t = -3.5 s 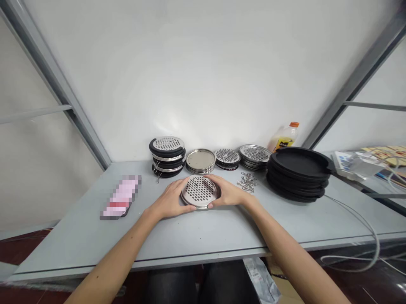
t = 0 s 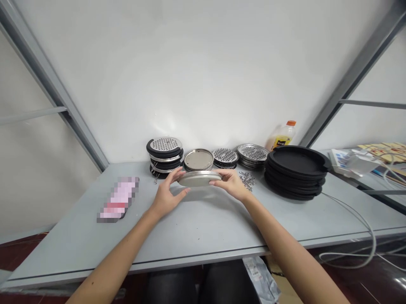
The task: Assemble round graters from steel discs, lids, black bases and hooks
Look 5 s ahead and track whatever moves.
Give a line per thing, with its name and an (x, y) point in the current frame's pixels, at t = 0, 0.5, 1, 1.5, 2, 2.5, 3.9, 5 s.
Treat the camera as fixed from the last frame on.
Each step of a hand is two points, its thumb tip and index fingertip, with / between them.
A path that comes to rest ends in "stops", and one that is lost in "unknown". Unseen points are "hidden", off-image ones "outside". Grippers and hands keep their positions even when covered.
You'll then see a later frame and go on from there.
perforated steel grater disc with lid: (199, 178) (197, 181) (196, 173) (198, 179) (197, 186) (196, 180) (202, 176) (196, 187)
left hand: (188, 189)/(182, 168) (186, 187)/(188, 179) (182, 183)/(182, 175) (188, 190)/(186, 172) (191, 194)/(196, 185) (185, 187)/(186, 179) (185, 184)/(182, 170) (189, 194)/(190, 182)
right hand: (210, 183)/(207, 174) (202, 189)/(200, 170) (209, 178)/(204, 175) (207, 185)/(202, 175) (203, 191)/(195, 183) (208, 182)/(205, 174) (212, 178)/(207, 168) (200, 202)/(192, 192)

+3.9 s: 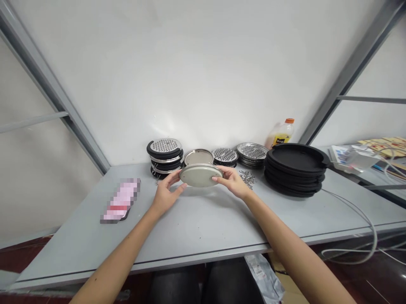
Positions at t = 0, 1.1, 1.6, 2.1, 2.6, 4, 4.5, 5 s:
perforated steel grater disc with lid: (201, 176) (195, 187) (196, 190) (198, 193) (203, 191) stops
round black plastic base: (297, 158) (297, 158) (297, 158) (297, 158) (297, 158) (312, 146) (231, 158) (218, 205)
left hand: (185, 184)/(182, 170) (189, 194)/(191, 182) (189, 196)/(192, 184) (194, 200)/(193, 181) unknown
right hand: (212, 178)/(206, 168) (200, 201)/(193, 191) (201, 205)/(193, 194) (201, 189)/(200, 177) (219, 172)/(213, 169) (330, 135)/(331, 129) (237, 140)/(233, 136) (203, 188)/(193, 186)

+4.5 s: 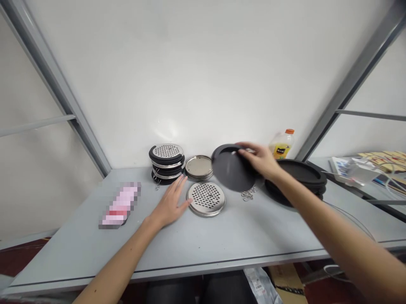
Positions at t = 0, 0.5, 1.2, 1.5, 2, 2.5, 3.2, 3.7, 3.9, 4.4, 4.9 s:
perforated steel grater disc with lid: (206, 198) (206, 198) (205, 200) (209, 198) (212, 195) (203, 196) (199, 197) stops
round black plastic base: (234, 167) (220, 215) (175, 191) (171, 202) (190, 202) (192, 200) (190, 199) (190, 201) (191, 200) stops
left hand: (192, 199)/(188, 177) (198, 221)/(206, 208) (160, 204)/(165, 196) (157, 217)/(163, 209) (180, 221)/(185, 209) (190, 219)/(195, 190) (187, 217)/(191, 191) (188, 218)/(189, 192) (189, 218)/(190, 186) (187, 215)/(187, 182) (186, 215)/(186, 183)
right hand: (240, 149)/(236, 144) (205, 196)/(195, 193) (202, 200)/(199, 187) (206, 220)/(203, 199) (212, 211)/(207, 197) (206, 221)/(197, 201) (206, 199)/(198, 188) (201, 199)/(191, 190) (200, 199)/(193, 188) (212, 212)/(205, 183) (211, 212)/(204, 183)

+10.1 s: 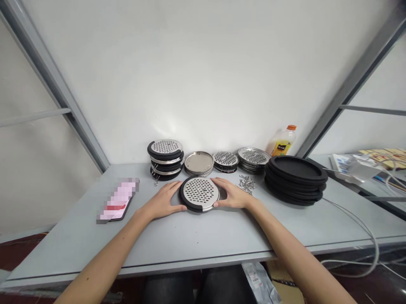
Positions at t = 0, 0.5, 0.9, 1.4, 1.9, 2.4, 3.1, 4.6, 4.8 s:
perforated steel grater disc with lid: (200, 193) (199, 193) (199, 193) (198, 186) (202, 196) (197, 203) hidden (191, 200) (191, 200)
round black plastic base: (198, 194) (196, 194) (196, 195) (187, 189) (198, 196) (194, 202) (195, 196) (189, 199) (189, 199)
left hand: (185, 209)/(184, 181) (187, 213)/(188, 180) (187, 213)/(186, 178) (181, 193)/(185, 191) (189, 209)/(186, 177) (187, 226)/(192, 189) (185, 210)/(183, 180) (186, 204)/(188, 184) (187, 205)/(190, 186)
right hand: (214, 208)/(208, 179) (211, 208)/(206, 180) (215, 209)/(211, 176) (212, 191)/(208, 179) (211, 183)/(208, 179) (209, 189)/(208, 182) (205, 212)/(200, 186) (234, 181)/(235, 181) (238, 188)/(239, 187)

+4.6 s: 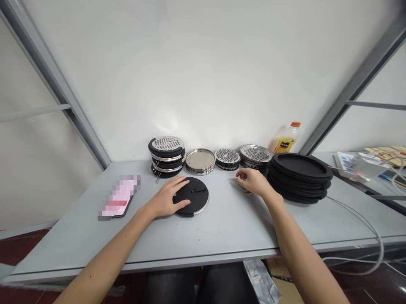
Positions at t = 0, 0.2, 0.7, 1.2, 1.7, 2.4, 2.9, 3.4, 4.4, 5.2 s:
round black plastic base: (191, 196) (191, 196) (191, 196) (188, 198) (198, 196) (198, 202) stops
small metal hook: hidden (239, 183) (239, 172) (205, 170) (207, 180) (202, 184) (201, 181) (196, 181) (196, 177) (195, 180)
left hand: (188, 202)/(190, 182) (189, 203)/(192, 183) (188, 202)/(192, 186) (179, 216)/(188, 190) (202, 214)/(193, 192) (201, 187)/(202, 188) (194, 185)/(197, 186) (189, 186)/(190, 184) (191, 178)/(192, 175) (190, 180)/(194, 174)
right hand: (236, 179)/(237, 179) (240, 186)/(241, 184) (238, 171)/(237, 174) (206, 163)/(206, 163) (207, 175)/(204, 169) (203, 183)/(199, 165) (207, 176)/(202, 167) (204, 181)/(199, 179) (201, 174)/(198, 175) (199, 182)/(193, 182)

